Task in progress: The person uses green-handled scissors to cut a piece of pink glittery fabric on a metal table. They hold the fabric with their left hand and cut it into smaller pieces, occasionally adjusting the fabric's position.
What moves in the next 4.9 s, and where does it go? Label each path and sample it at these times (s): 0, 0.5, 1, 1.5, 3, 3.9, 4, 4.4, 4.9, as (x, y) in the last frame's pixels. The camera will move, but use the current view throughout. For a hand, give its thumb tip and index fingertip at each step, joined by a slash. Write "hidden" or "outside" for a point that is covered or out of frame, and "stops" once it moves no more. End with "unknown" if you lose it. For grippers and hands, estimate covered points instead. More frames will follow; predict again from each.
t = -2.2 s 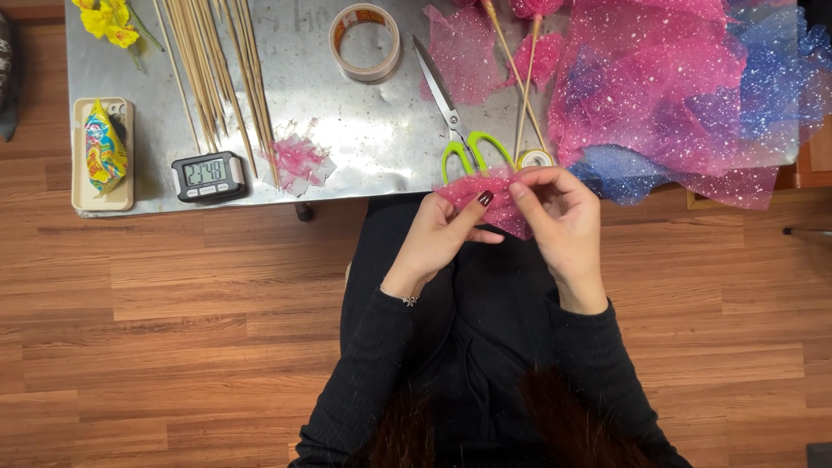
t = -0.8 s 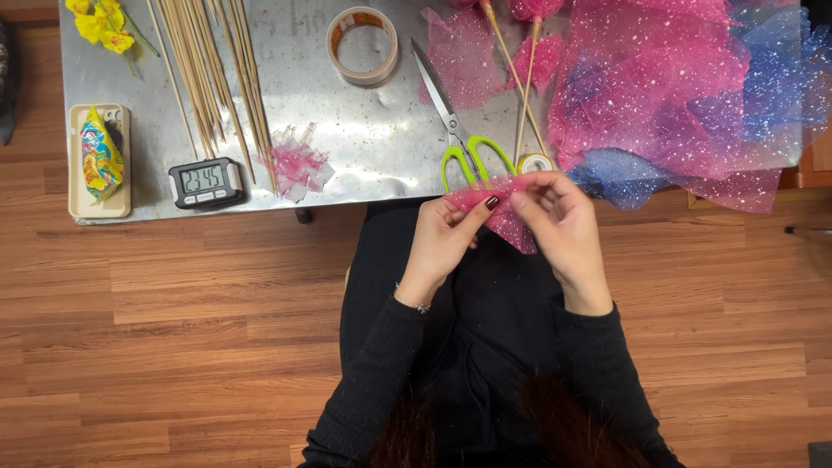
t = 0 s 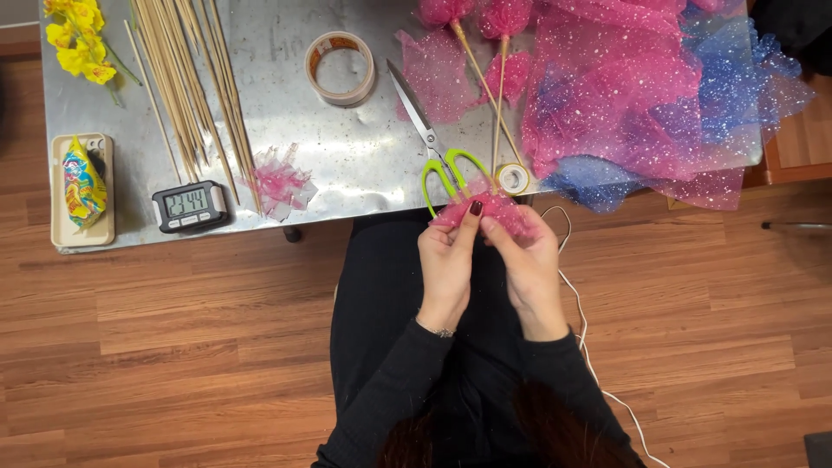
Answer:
small pink glittery fabric piece: (484, 214) (482, 209) (480, 207) (473, 209) (380, 190) (371, 180) (369, 181) stops
green-handled scissors: (432, 142) (432, 142) (432, 142) (432, 142) (419, 146) (433, 232) (434, 234) (450, 270) (455, 289)
left hand: (476, 200)/(484, 198) (458, 194)/(477, 196) (430, 190)/(469, 192) (427, 187)/(465, 192) (378, 182)/(370, 138) (398, 195)/(383, 156) (396, 198)/(384, 158) (387, 191)/(381, 153) (386, 192)/(379, 155)
right hand: (483, 220)/(494, 210) (516, 208)/(505, 220) (521, 209)/(506, 222) (501, 210)/(509, 189) (444, 210)/(453, 167) (432, 268)/(434, 268) (427, 277)/(432, 273) (453, 291)/(453, 311) (462, 302)/(464, 332)

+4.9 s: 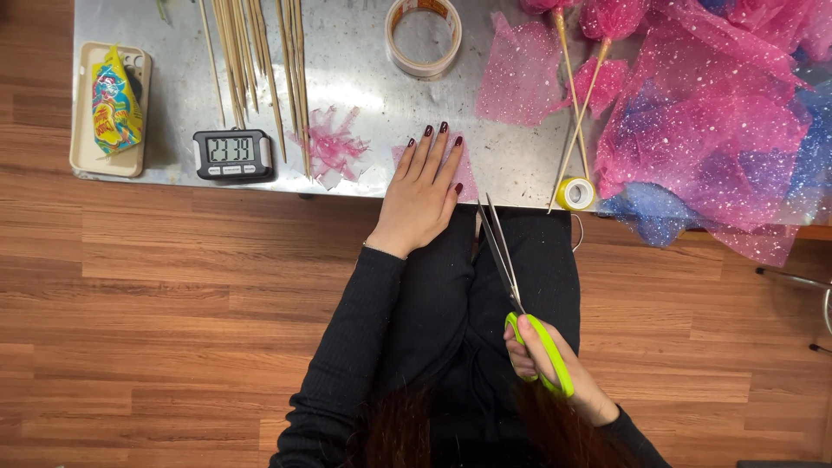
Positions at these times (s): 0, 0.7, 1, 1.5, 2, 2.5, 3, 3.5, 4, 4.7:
green-handled scissors: (516, 302) (516, 303) (516, 299) (504, 285) (495, 282) (493, 282) (494, 280) (496, 276) (494, 275) (490, 268)
right hand: (515, 314)/(508, 342) (519, 314)/(512, 347) (521, 310)/(511, 343) (496, 299)/(500, 326) (488, 297)/(490, 324) (485, 299)/(486, 326) (485, 304)/(501, 322) (490, 305)/(501, 321) (488, 299)/(492, 321) (483, 293)/(487, 312)

